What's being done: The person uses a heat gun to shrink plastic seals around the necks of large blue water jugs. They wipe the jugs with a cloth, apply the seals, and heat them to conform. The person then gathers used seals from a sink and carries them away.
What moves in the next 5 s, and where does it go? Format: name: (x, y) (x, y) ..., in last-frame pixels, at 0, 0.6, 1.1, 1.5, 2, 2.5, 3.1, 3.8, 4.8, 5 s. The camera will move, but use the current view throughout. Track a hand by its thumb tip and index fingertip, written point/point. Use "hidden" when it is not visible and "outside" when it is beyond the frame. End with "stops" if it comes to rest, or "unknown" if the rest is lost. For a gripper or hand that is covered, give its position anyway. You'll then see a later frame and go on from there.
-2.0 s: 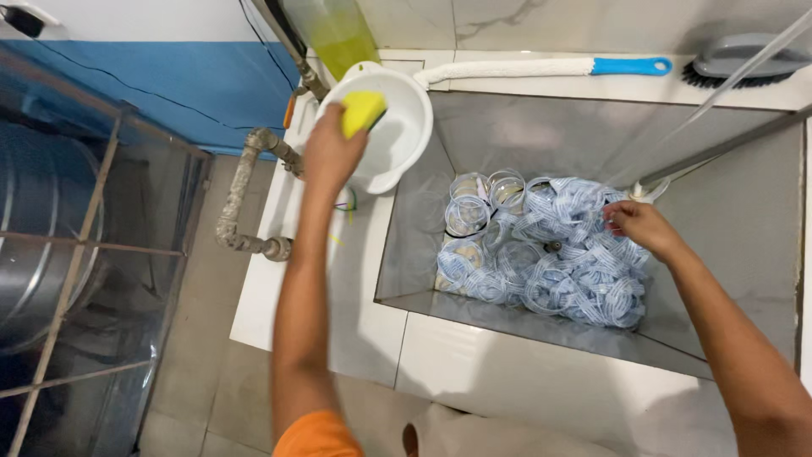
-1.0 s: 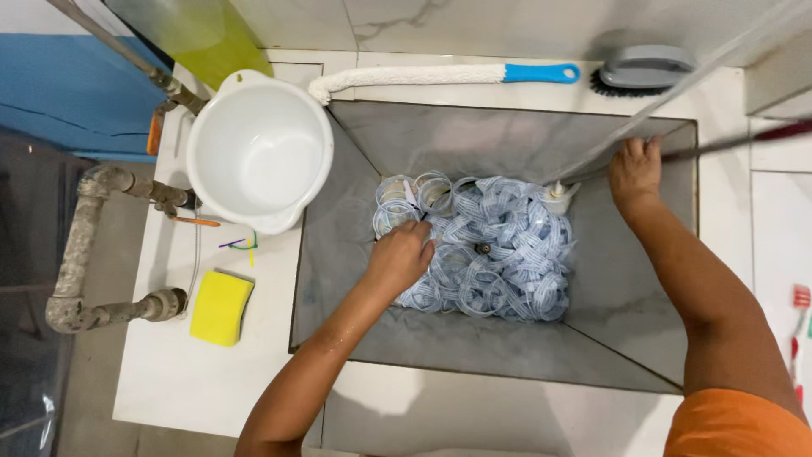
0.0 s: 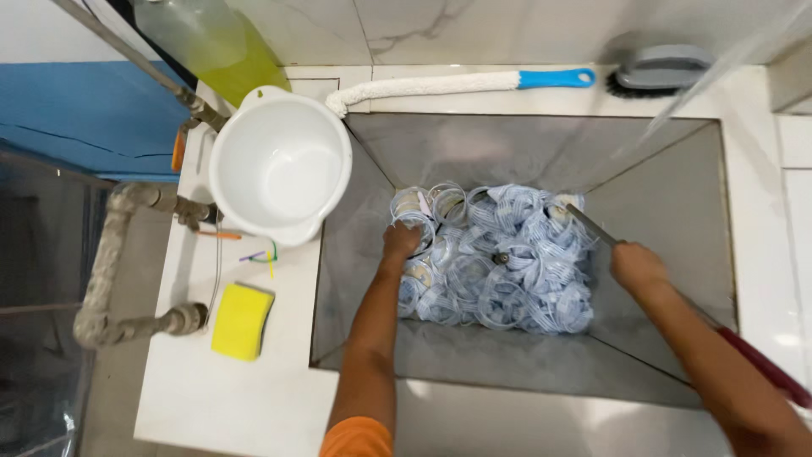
long metal brush with red handle: (679, 296) (591, 302) (622, 289) (714, 314) (727, 298) outside hidden hidden hidden hidden
bunch of used plastic seals: (421, 222) (421, 222) (428, 233) (451, 222) (453, 122) (271, 125) (288, 130) (298, 138) (281, 130) (279, 127)
black plastic cable tie: hidden (419, 203) (446, 200) (502, 173) outside (357, 8) (345, 43) (311, 61) (280, 50) (276, 49)
left hand: (425, 218)/(401, 216) (455, 235)/(411, 227) (449, 260)/(422, 240) (449, 234)/(433, 206) (427, 127)/(420, 78) (303, 134)/(276, 97) (311, 136)/(291, 96) (331, 139)/(316, 108) (338, 141)/(309, 101) (340, 143)/(309, 107)
right hand: (619, 252)/(622, 254) (543, 295)/(539, 288) (608, 303)/(600, 288) (720, 325)/(713, 306) (713, 297)/(712, 290) (725, 303)/(725, 292) (700, 270)/(706, 253) (386, 59)/(389, 58) (364, 31)/(354, 42) (374, 36)/(363, 52)

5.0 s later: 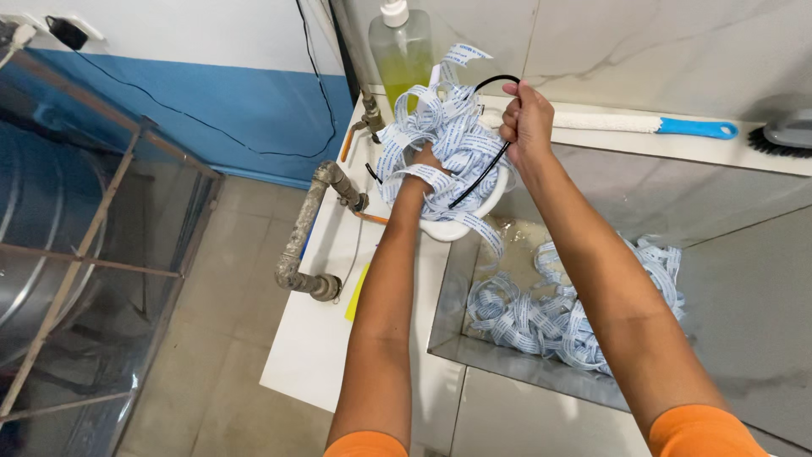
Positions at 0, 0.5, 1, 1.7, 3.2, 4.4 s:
bunch of used plastic seals: (438, 142) (438, 145) (443, 141) (427, 143) (443, 151) (464, 136)
black plastic cable tie: (497, 77) (490, 81) (488, 94) (522, 128) stops
large tangle of used plastic seals: (561, 317) (561, 317) (561, 317) (587, 309) (526, 291) hidden
left hand: (465, 165)/(441, 131) (465, 176)/(443, 138) (462, 166)/(440, 142) (432, 179)/(424, 158) (444, 176)/(434, 149) (484, 166)/(470, 140)
right hand: (523, 78)/(510, 91) (516, 100)/(507, 122) (510, 118)/(506, 126) (597, 308)/(606, 295) (507, 279)/(525, 254) unknown

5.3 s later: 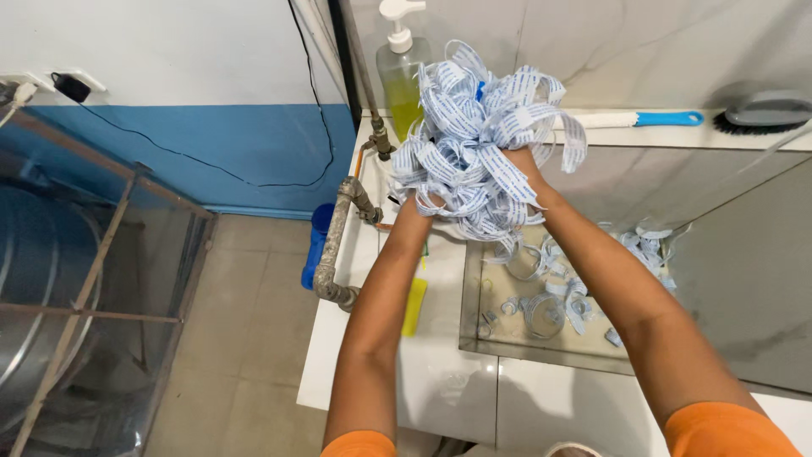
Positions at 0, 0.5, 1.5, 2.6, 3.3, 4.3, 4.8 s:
bunch of used plastic seals: (447, 184) (436, 186) (435, 176) (439, 182) (455, 192) (450, 189) (452, 167)
large tangle of used plastic seals: (488, 121) (475, 124) (467, 133) (453, 159) (456, 171) (453, 168) (455, 146)
handful of used plastic seals: (622, 260) (622, 260) (622, 260) (622, 260) (567, 271) (503, 333) (566, 243)
left hand: (468, 171)/(449, 151) (477, 219)/(457, 190) (474, 151)/(451, 124) (463, 174)/(438, 149) (462, 186)/(437, 159) (464, 178)/(438, 152) (470, 164)/(443, 137)
right hand: (481, 152)/(484, 132) (464, 155)/(474, 114) (443, 181)/(454, 140) (655, 216)/(635, 201) (564, 236)/(571, 241) (496, 326)/(494, 326) (553, 232)/(544, 225)

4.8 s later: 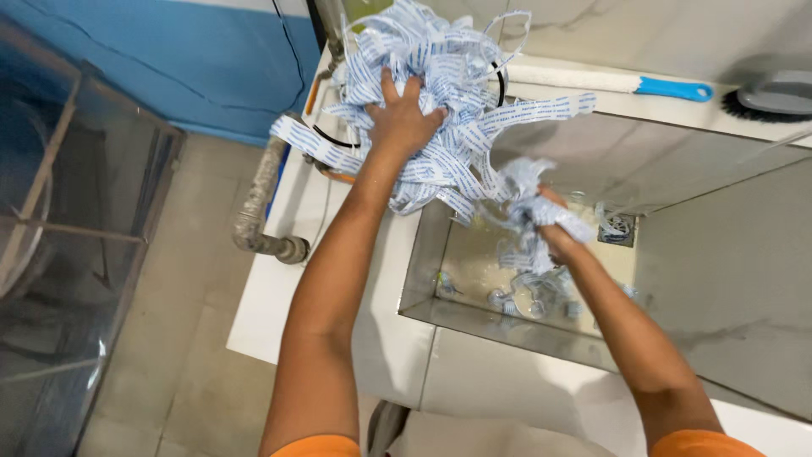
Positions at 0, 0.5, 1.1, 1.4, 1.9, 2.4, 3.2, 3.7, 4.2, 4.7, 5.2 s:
bunch of used plastic seals: (425, 114) (421, 120) (421, 123) (423, 119) (434, 127) (440, 125) (438, 121) (424, 115) (412, 124) (397, 118) (402, 108)
large tangle of used plastic seals: (431, 89) (424, 91) (423, 102) (425, 98) (434, 115) (439, 113) (438, 109) (425, 102) (415, 112) (400, 113) (406, 103)
handful of used plastic seals: (535, 213) (517, 45) (455, 61) (466, 59) (446, 74) (451, 81) hidden hidden hidden hidden hidden
small green, purple and yellow ties: hidden hidden (377, 207) hidden hidden hidden (468, 225) (429, 55) (456, 90) stops
left hand: (446, 113)/(419, 77) (457, 109)/(429, 65) (423, 118)/(393, 51) (460, 80)/(425, 40) (458, 97)/(427, 58) (453, 116)/(447, 73) (444, 113)/(441, 78) (444, 105)/(424, 68) (443, 108)/(417, 62) (420, 119)/(388, 71) (420, 110)/(387, 61)
right hand: (523, 200)/(517, 192) (527, 32)/outside (415, 99)/(418, 71) (411, 101)/(421, 41) (501, 99)/(488, 67) (397, 225)/(368, 212) (484, 243)/(472, 233) (451, 63)/(446, 54) unknown

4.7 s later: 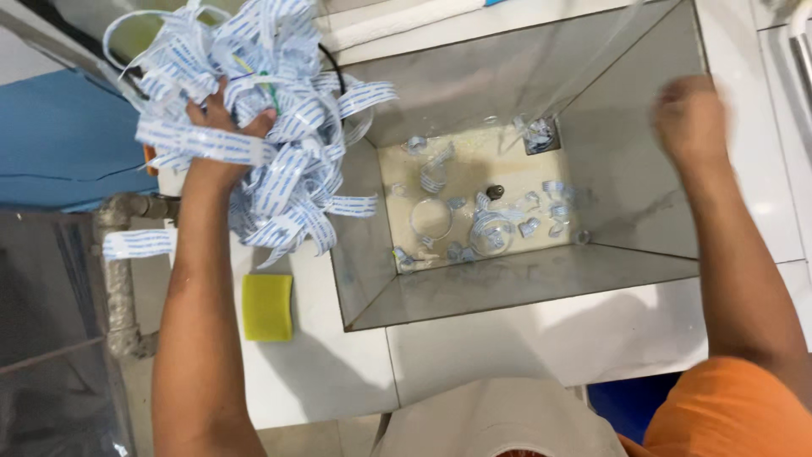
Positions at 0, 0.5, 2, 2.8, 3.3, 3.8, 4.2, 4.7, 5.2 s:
long metal brush with red handle: hidden outside (630, 188) (651, 180) (571, 199) (699, 141) (655, 176) (668, 151) (674, 112)
left hand: (276, 119)/(217, 80) (271, 110)/(211, 69) (265, 123)/(207, 81) (267, 126)/(209, 83) (270, 122)/(212, 83) (271, 124)/(211, 85) (267, 138)/(239, 100) (265, 135)/(238, 103) (268, 120)/(205, 75)
right hand: (667, 104)/(668, 95) outside (578, 157)/(581, 156) (578, 154)/(573, 150) (503, 202)/(489, 196) (612, 158)/(612, 159) (586, 155)/(589, 147) (590, 147)/(592, 147) (591, 133)/(591, 132)

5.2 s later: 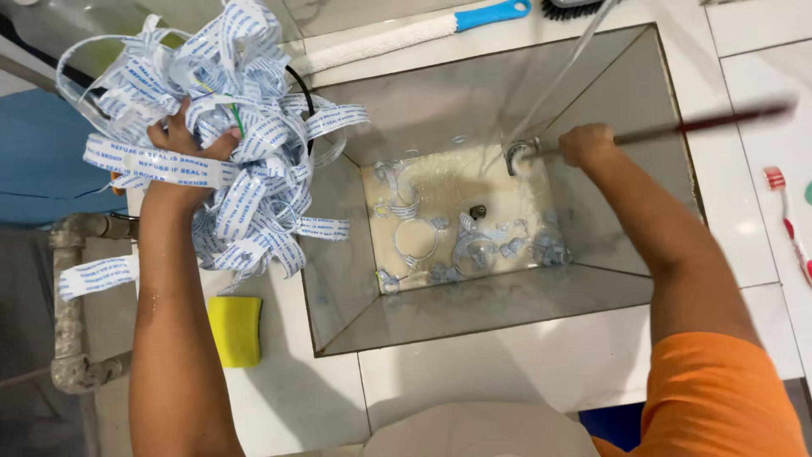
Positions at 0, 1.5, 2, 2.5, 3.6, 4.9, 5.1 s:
long metal brush with red handle: (650, 133) (651, 233) (660, 227) (636, 249) (642, 234) (602, 208) (580, 182)
bunch of used plastic seals: (218, 140) (234, 140) (235, 141) (232, 142) (230, 142) (240, 152) (244, 154)
large tangle of used plastic seals: (218, 133) (235, 134) (236, 135) (232, 136) (231, 137) (240, 146) (243, 148)
small plastic seal scraps: (467, 241) (437, 246) (421, 246) (419, 243) (407, 248) (397, 248) (396, 250)
left hand: (243, 139)/(181, 94) (251, 126)/(185, 81) (251, 128)/(185, 83) (250, 125)/(185, 81) (248, 123)/(180, 80) (260, 116)/(190, 69) (263, 118)/(194, 70)
right hand: (570, 153)/(571, 153) (569, 241)/(570, 238) (574, 241)/(573, 235) (560, 234)/(557, 230) (570, 243)/(572, 240) (512, 214)/(506, 207) (506, 178)/(505, 170)

